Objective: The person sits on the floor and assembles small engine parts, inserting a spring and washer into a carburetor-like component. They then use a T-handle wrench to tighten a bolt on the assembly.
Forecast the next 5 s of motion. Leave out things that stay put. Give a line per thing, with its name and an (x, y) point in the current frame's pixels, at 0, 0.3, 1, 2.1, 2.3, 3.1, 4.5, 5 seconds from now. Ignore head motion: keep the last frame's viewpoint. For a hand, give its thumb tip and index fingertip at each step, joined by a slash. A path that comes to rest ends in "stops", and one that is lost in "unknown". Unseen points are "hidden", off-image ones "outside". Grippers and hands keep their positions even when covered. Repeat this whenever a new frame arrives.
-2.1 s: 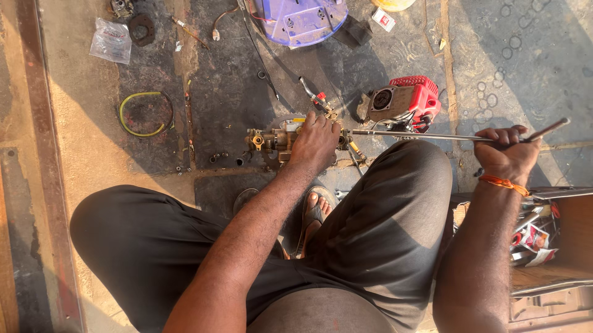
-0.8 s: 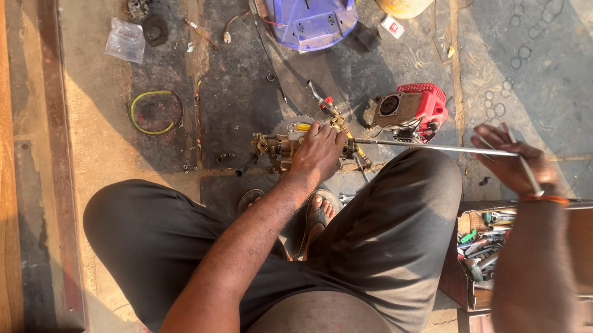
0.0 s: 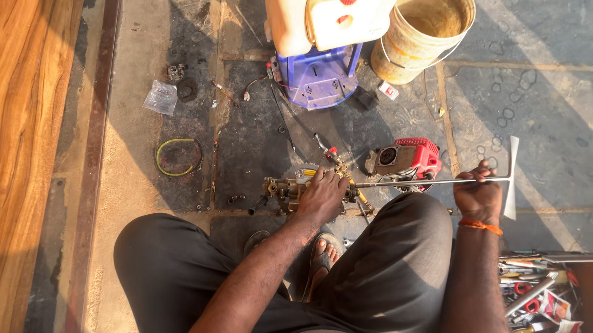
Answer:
steel T-handle wrench: (449, 181) (441, 179) (454, 183) (458, 208) (460, 209) (460, 213) (461, 203) (457, 204)
left hand: (327, 189)/(338, 181) (329, 191)/(341, 178) (328, 190)/(350, 165) (330, 190)/(342, 174) (331, 192)/(343, 175) (332, 189)/(344, 173) stops
right hand: (495, 152)/(492, 145) (501, 159)/(486, 153) (496, 166)/(480, 157) (516, 201)/(512, 209) (523, 203)/(517, 210) (520, 211)/(511, 212) (482, 187)/(470, 175) (534, 208)/(483, 191)

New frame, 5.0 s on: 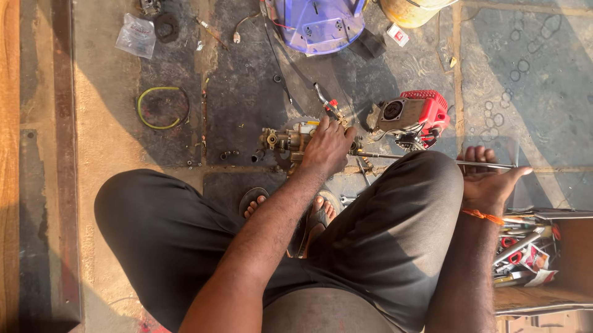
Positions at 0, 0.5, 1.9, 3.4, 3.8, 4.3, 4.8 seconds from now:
steel T-handle wrench: (461, 163) (466, 174) (376, 197) stops
left hand: (331, 145)/(348, 126) (336, 152)/(349, 123) (264, 82)/(241, 67) (264, 75)/(252, 74) (266, 74)/(254, 74) (271, 77)/(258, 74) (273, 82)/(259, 77)
right hand: (541, 167)/(490, 149) (508, 178)/(477, 164) (356, 134)/(354, 151) (358, 139)/(350, 145) stops

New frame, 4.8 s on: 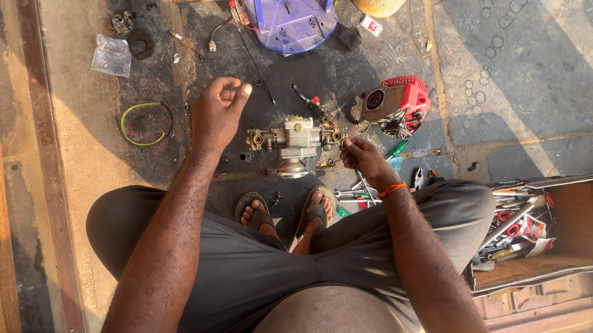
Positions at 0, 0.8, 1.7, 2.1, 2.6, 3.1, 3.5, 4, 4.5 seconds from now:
long steel bolt: (340, 145) (340, 145) (340, 145) (340, 144) (340, 145) (341, 145) (343, 145) (355, 141) (330, 151)
left hand: (251, 85)/(238, 82) (294, 152)/(283, 125) (293, 162)/(278, 125) (294, 162)/(279, 125) (293, 162)/(277, 126) (294, 163)/(278, 125) (293, 162)/(277, 125) (294, 162)/(278, 125) (329, 160)/(327, 141)
right hand: (341, 133)/(334, 142) (341, 133)/(337, 138) (342, 133)/(338, 144) (341, 134)/(336, 141) (344, 134)/(339, 141) (343, 136)/(338, 140) (348, 134)/(343, 133) (362, 126)/(358, 132) (347, 146)/(347, 145)

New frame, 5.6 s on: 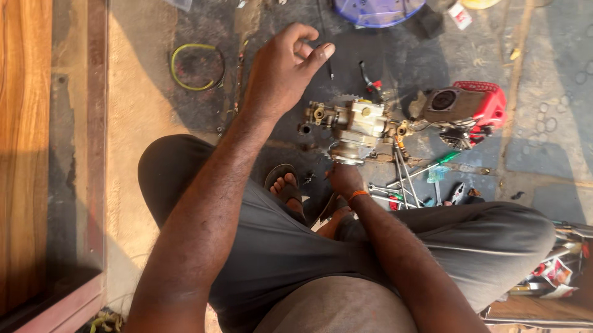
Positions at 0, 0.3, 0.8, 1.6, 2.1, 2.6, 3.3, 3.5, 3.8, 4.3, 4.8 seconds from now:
left hand: (339, 41)/(319, 26) (335, 41)/(317, 26) (345, 64)/(327, 47) (346, 149)/(346, 103) (346, 143)/(342, 101) (342, 145)/(339, 103) stops
right hand: (316, 168)/(326, 167) (324, 168)/(329, 169) (345, 158)/(347, 160) (407, 104)/(399, 116) (403, 107)/(395, 113) (406, 109)/(398, 116) (404, 112)/(396, 116) (404, 115)/(397, 116) (405, 109)/(395, 119) (406, 111)/(400, 111) (403, 114)/(397, 119)

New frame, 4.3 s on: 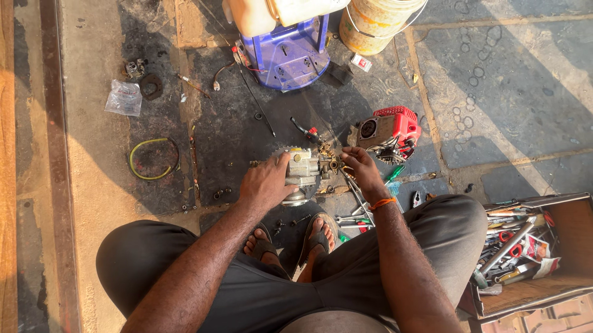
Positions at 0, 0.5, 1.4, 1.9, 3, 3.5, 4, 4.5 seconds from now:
long steel bolt: (340, 154) (342, 155) (343, 157) (349, 157) (308, 216) hidden hidden hidden
left hand: (296, 188)/(282, 154) (296, 188)/(282, 154) (297, 189)/(283, 154) (297, 189)/(284, 154) (294, 167)/(275, 140) (277, 165)/(266, 170) (290, 193)/(283, 200) (327, 190)/(328, 202)
right hand: (339, 146)/(336, 147) (338, 148)/(337, 153) (343, 148)/(337, 147) (348, 144)/(344, 142) (294, 216)/(296, 208) (291, 193)/(297, 200) (309, 167)/(313, 167) (272, 146)/(278, 130)

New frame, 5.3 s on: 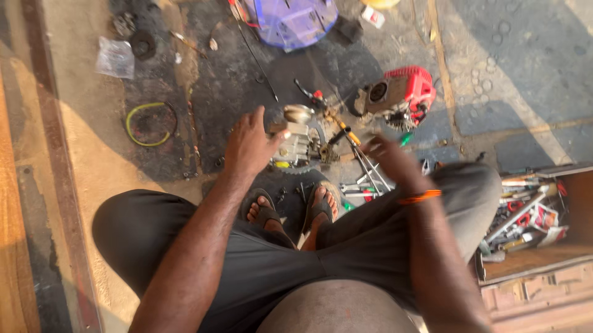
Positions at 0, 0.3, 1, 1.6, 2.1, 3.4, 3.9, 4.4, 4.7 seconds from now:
steel T-handle wrench: (374, 173) (374, 173) (412, 206) (451, 175) (454, 138) (435, 131) (444, 135) stops
metal pump assembly with brass fittings: (294, 143) (289, 142) (276, 139) (291, 141) stops
left hand: (287, 135)/(259, 108) (285, 142)/(261, 124) (260, 140)/(238, 129) (311, 111)/(276, 117) (319, 117)/(284, 115) stops
right hand: (357, 146)/(355, 127) (459, 166)/(466, 142) (389, 192)/(397, 188) (467, 159)/(469, 180) (497, 116)/(483, 132) (461, 98)/(468, 117) (503, 86)/(493, 102) (524, 140)/(490, 105) (493, 109)/(484, 101)

